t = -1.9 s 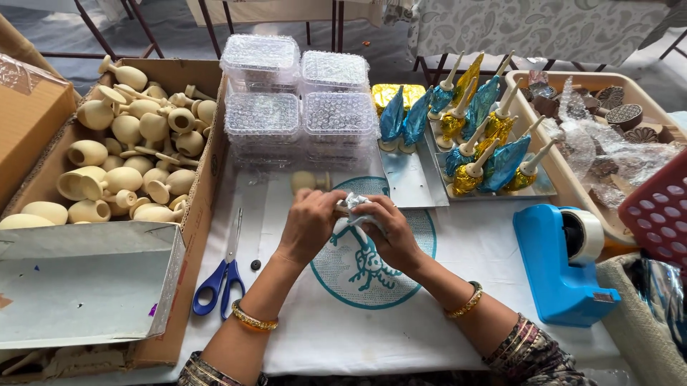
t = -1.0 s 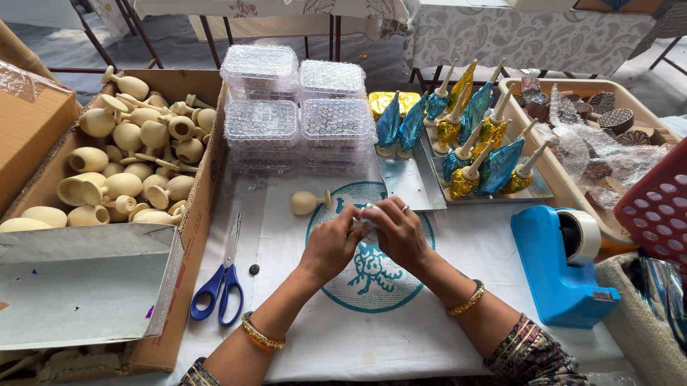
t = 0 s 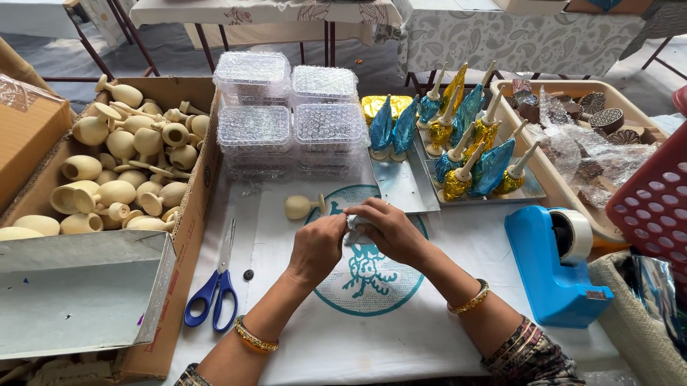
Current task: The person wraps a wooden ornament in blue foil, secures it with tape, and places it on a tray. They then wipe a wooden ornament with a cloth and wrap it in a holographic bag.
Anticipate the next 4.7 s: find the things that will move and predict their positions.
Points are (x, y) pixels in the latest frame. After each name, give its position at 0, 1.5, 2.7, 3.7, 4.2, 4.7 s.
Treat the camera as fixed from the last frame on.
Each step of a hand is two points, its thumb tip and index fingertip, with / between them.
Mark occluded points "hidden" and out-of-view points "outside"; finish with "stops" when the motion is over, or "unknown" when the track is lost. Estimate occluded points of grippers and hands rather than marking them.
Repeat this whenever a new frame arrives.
wooden spire-shaped lid: hidden hidden (359, 205) (343, 220) (337, 220) (321, 223)
grey wiping cloth: (356, 228) (357, 223) (386, 202) (350, 222) (348, 222) (358, 211)
left hand: (349, 223)/(346, 226) (360, 233)/(361, 240) (351, 220)/(359, 235) (342, 222)/(352, 203) (343, 218)/(351, 193) (311, 202)/(313, 189)
right hand: (357, 227)/(345, 211) (358, 220)/(357, 206) (403, 189)/(391, 180) (350, 233)/(349, 196) (351, 231)/(342, 199) (370, 208)/(359, 182)

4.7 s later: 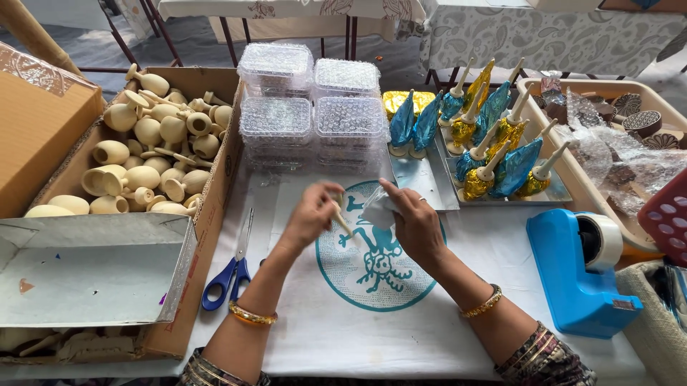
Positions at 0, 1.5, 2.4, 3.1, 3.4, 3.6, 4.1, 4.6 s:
wooden spire-shaped lid: (340, 219) hidden (399, 260) stops
grey wiping cloth: (379, 209) (382, 229) (380, 264) (383, 240) (379, 220) (376, 215) (379, 212) (399, 201)
left hand: (332, 198)/(335, 185) (381, 242)/(375, 212) (389, 241)/(379, 224) (388, 230)/(376, 220) (385, 225)/(372, 222) (384, 219)/(374, 225) (369, 217)/(380, 246) (373, 222)/(378, 237)
right hand: (391, 206)/(382, 179) (378, 243)/(364, 191) (368, 250)/(361, 202) (372, 241)/(371, 190) (380, 238)/(369, 191) (379, 233)/(368, 195) (377, 232)/(365, 207) (405, 210)/(396, 178)

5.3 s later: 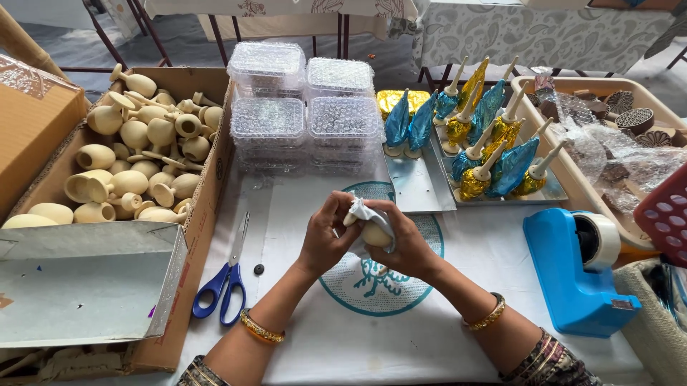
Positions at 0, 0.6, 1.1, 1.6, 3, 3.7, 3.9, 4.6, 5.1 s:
wooden goblet-shaped ornament: (371, 231) (376, 233) (368, 239) (362, 239) (368, 233) (361, 228) (357, 228) stops
grey wiping cloth: (368, 218) (368, 215) (361, 226) (363, 233) (374, 230) (377, 211) (369, 227) (376, 215) (379, 229)
left hand: (362, 221)/(352, 205) (356, 217)/(354, 219) (359, 222)/(363, 225) (357, 219)/(364, 219) (356, 216)/(362, 222) (346, 213)/(353, 233) (335, 206)/(345, 224) (344, 204)/(349, 221) (345, 203)/(353, 219)
right hand: (366, 249)/(362, 205) (364, 249)/(362, 227) (360, 255)/(358, 238) (362, 258)/(362, 243) (365, 252)/(367, 239) (371, 241)/(371, 226) (366, 244)/(367, 230) (376, 239)/(383, 233) (370, 240)/(375, 230)

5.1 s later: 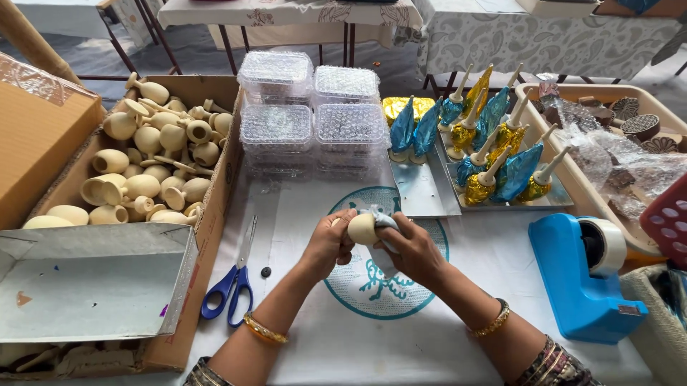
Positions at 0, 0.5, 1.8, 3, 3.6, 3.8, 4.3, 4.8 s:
wooden goblet-shaped ornament: (362, 228) (371, 238) (369, 238) (351, 229) (334, 225) (343, 225) (349, 235) (351, 245)
wooden spire-shaped lid: (391, 276) (391, 276) (391, 276) (391, 276) (378, 229) (379, 231) (382, 231) (386, 240)
grey wiping cloth: (384, 234) (391, 251) (390, 240) (409, 225) (454, 252) (454, 252) (454, 252) (431, 250)
left hand: (351, 208)/(358, 224) (372, 239)/(375, 220) (381, 248)/(371, 230) (344, 212)/(351, 211) (363, 230)/(348, 199) (361, 243)/(351, 210) (357, 251)/(354, 231) (334, 241)/(349, 213)
right hand: (376, 245)/(380, 235) (383, 246)/(386, 239) (382, 255)/(371, 231) (405, 223)/(401, 216) (376, 236)/(377, 227) (380, 232)/(380, 225) (376, 240)/(381, 206) (460, 262)/(462, 256)

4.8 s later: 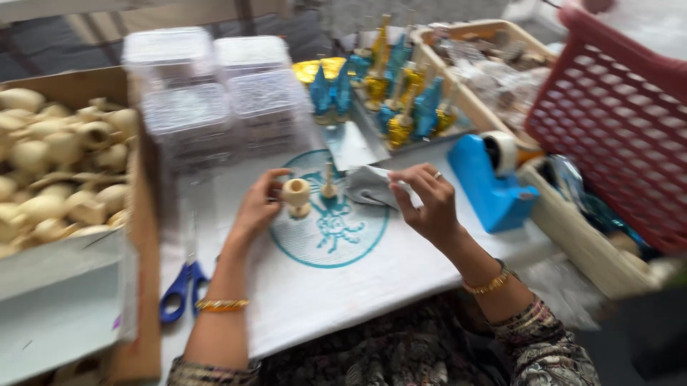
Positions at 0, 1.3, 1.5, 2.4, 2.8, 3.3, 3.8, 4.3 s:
bunch of blue and silver foil wrappers: (580, 193) (574, 176) (575, 173) (564, 169) (566, 167) (558, 167) (568, 170) (579, 177)
left hand: (280, 204)/(288, 173) (277, 185)/(279, 171) stops
right hand: (395, 184)/(396, 177) (584, 192)/(598, 182) (587, 192)/(598, 181) (573, 186)/(580, 179) (574, 186)/(567, 190) (561, 187)/(564, 187) (568, 189)/(577, 193) (634, 210)/(629, 204)

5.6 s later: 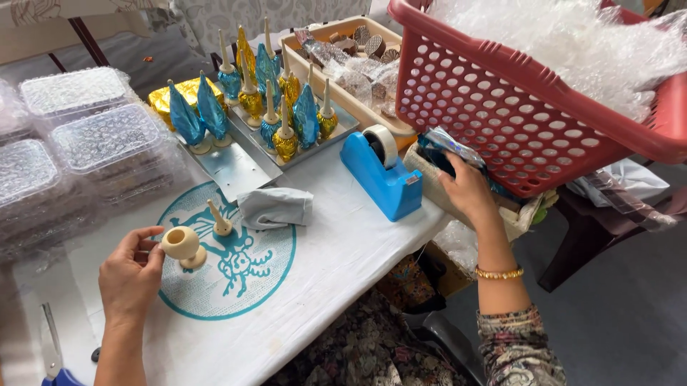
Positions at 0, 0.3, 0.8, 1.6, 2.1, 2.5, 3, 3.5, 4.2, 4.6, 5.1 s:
bunch of blue and silver foil wrappers: (453, 150) (453, 150) (453, 150) (453, 150) (453, 150) (453, 150) (453, 150) (436, 148) (434, 156) (431, 146) (456, 162)
left hand: (160, 248)/(161, 233) (162, 248)/(163, 233) (146, 263)/(143, 249) (106, 254)/(102, 240) (143, 278)/(137, 264) (158, 265)/(153, 247) (170, 252)/(168, 236) (172, 251)/(171, 236) (159, 244)/(156, 230) (325, 199)/(327, 192) (445, 145)/(445, 145)
right hand: (438, 173)/(445, 153) (431, 174)/(428, 155) (422, 176)/(433, 146) (421, 172)/(430, 144) (416, 189)/(426, 138) (418, 192)/(423, 151) (421, 188)/(428, 165) (455, 164)/(459, 151) (454, 163)/(457, 156) (445, 165)/(449, 145) (451, 178)/(449, 173)

